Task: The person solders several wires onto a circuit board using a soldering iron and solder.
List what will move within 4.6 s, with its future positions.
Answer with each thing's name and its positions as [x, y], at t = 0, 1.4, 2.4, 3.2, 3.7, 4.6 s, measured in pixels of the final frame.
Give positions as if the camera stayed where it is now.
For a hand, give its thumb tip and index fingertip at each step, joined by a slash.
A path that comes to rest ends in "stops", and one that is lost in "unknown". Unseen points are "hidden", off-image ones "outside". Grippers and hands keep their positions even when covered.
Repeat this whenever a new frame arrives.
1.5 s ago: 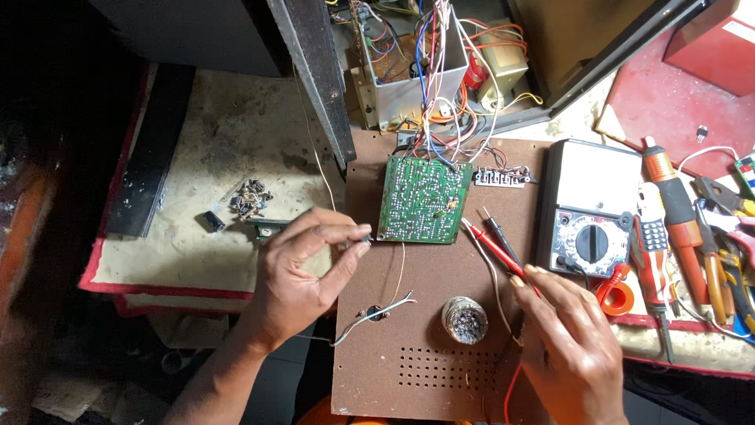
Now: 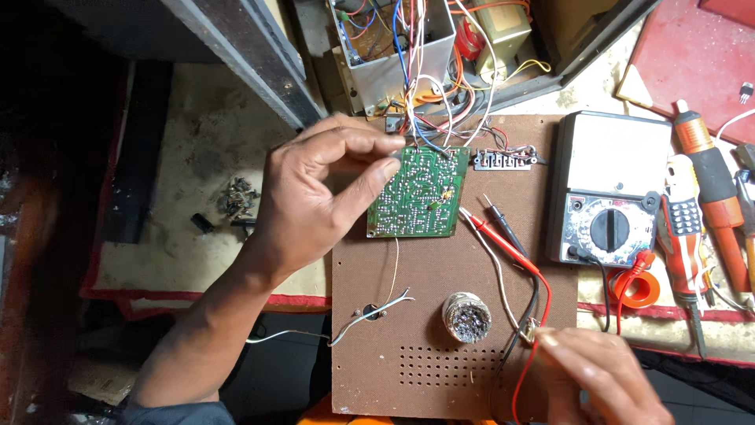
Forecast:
red solder wire spool: [637, 288] [571, 338] [404, 331] [290, 261] [281, 219] [304, 216]
left hand: [391, 162]/[398, 149] [431, 325]/[465, 298] [432, 343]/[450, 338] [337, 239]/[349, 227] [322, 190]/[329, 179] [344, 183]/[340, 167]
right hand: [540, 352]/[544, 340] [588, 348]/[614, 329] [487, 379]/[469, 348] [648, 299]/[670, 304] outside [726, 263]/[721, 252]

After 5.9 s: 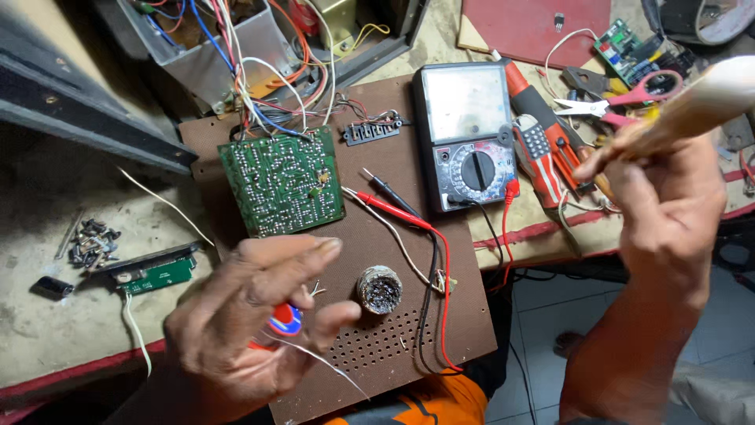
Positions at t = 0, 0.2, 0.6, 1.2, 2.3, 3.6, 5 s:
red solder wire spool: [282, 320] [312, 314] [155, 263] [283, 315] [200, 225] [214, 203] [205, 201]
pink-handled scissors: [623, 104] [623, 104] [591, 104] [584, 176] [308, 202] [291, 190] [287, 186]
yellow-handled screwdriver: [690, 109] [554, 72] [537, 50] stops
left hand: [344, 301]/[327, 245] [377, 300]/[364, 246] [210, 213]/[196, 195] [350, 317]/[336, 258] [236, 188]/[202, 147] [265, 186]/[235, 150] [262, 183]/[238, 146]
right hand: [611, 161]/[620, 147] [602, 120]/[596, 104] [601, 108]/[589, 88] [605, 179]/[610, 198] [335, 173]/[314, 167] [322, 167]/[295, 156] [316, 165]/[292, 157]

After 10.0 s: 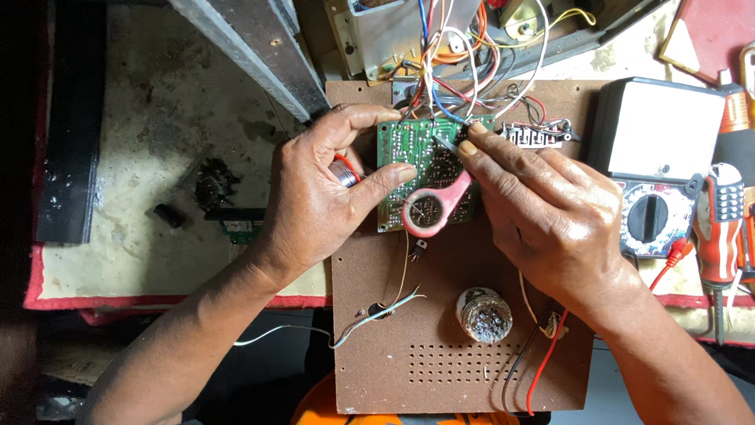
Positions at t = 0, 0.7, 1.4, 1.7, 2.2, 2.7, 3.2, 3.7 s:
pink-handled scissors: [458, 185] [457, 180] [456, 179] [459, 177] [457, 181] [458, 177] [460, 176] [484, 184]
right hand: [490, 167]/[462, 148] [486, 160]/[462, 145] [480, 162]/[460, 143] [486, 159]/[463, 140] [486, 164]/[461, 146] [485, 160]/[461, 141] [488, 159]/[462, 142] [504, 165]/[483, 154]

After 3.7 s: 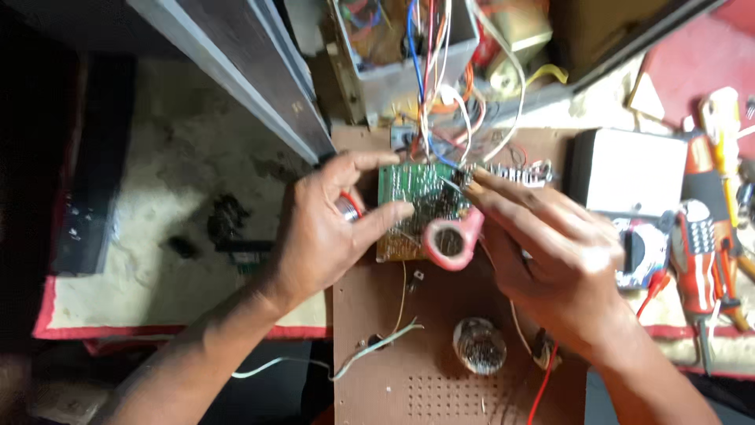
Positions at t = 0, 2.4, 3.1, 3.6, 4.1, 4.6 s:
red solder wire spool: [348, 207] [316, 234] [361, 214] [373, 225] hidden hidden
pink-handled scissors: [471, 220] [701, 173] stops
wooden-handled soldering iron: hidden hidden [568, 254] [565, 249] [554, 261] [545, 261]
left hand: [411, 209]/[397, 162] [381, 206]/[379, 203] [408, 191]/[400, 200] [408, 193]/[405, 203] stops
right hand: [488, 203]/[469, 194] outside [563, 271]/[646, 282] [550, 259]/[585, 249] [556, 287]/[584, 263] [542, 286]/[575, 267]

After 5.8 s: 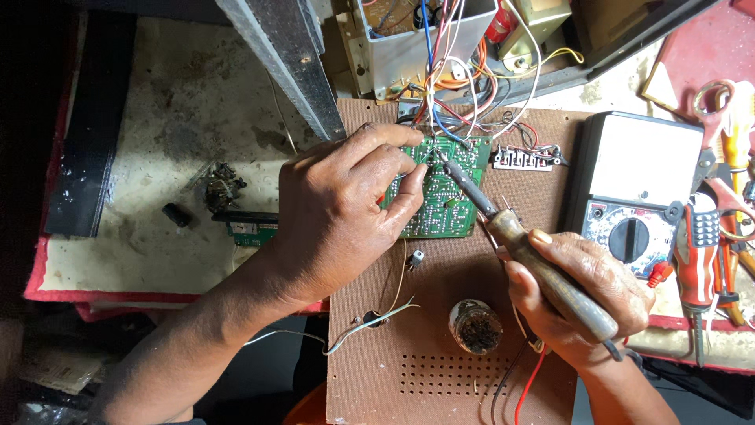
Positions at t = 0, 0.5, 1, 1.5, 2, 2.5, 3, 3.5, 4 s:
wooden-handled soldering iron: [521, 246] [519, 244] [513, 244] [506, 242] [502, 243] [502, 245] [508, 251] [502, 249] [495, 249]
left hand: [415, 163]/[408, 176] [418, 162]/[411, 175] [418, 160]/[409, 173] [417, 157]/[408, 171] [406, 158]/[402, 171] [404, 161]/[392, 169] [416, 160]/[412, 172] [415, 161]/[407, 169] [418, 156]/[406, 167]
right hand: [516, 263]/[538, 244] [514, 260]/[529, 244] [506, 262]/[526, 250] [496, 266]/[517, 252] [494, 267]/[509, 256] [494, 267]/[511, 256] [506, 273]/[522, 261] [500, 274]/[516, 260] [489, 272]/[507, 260]

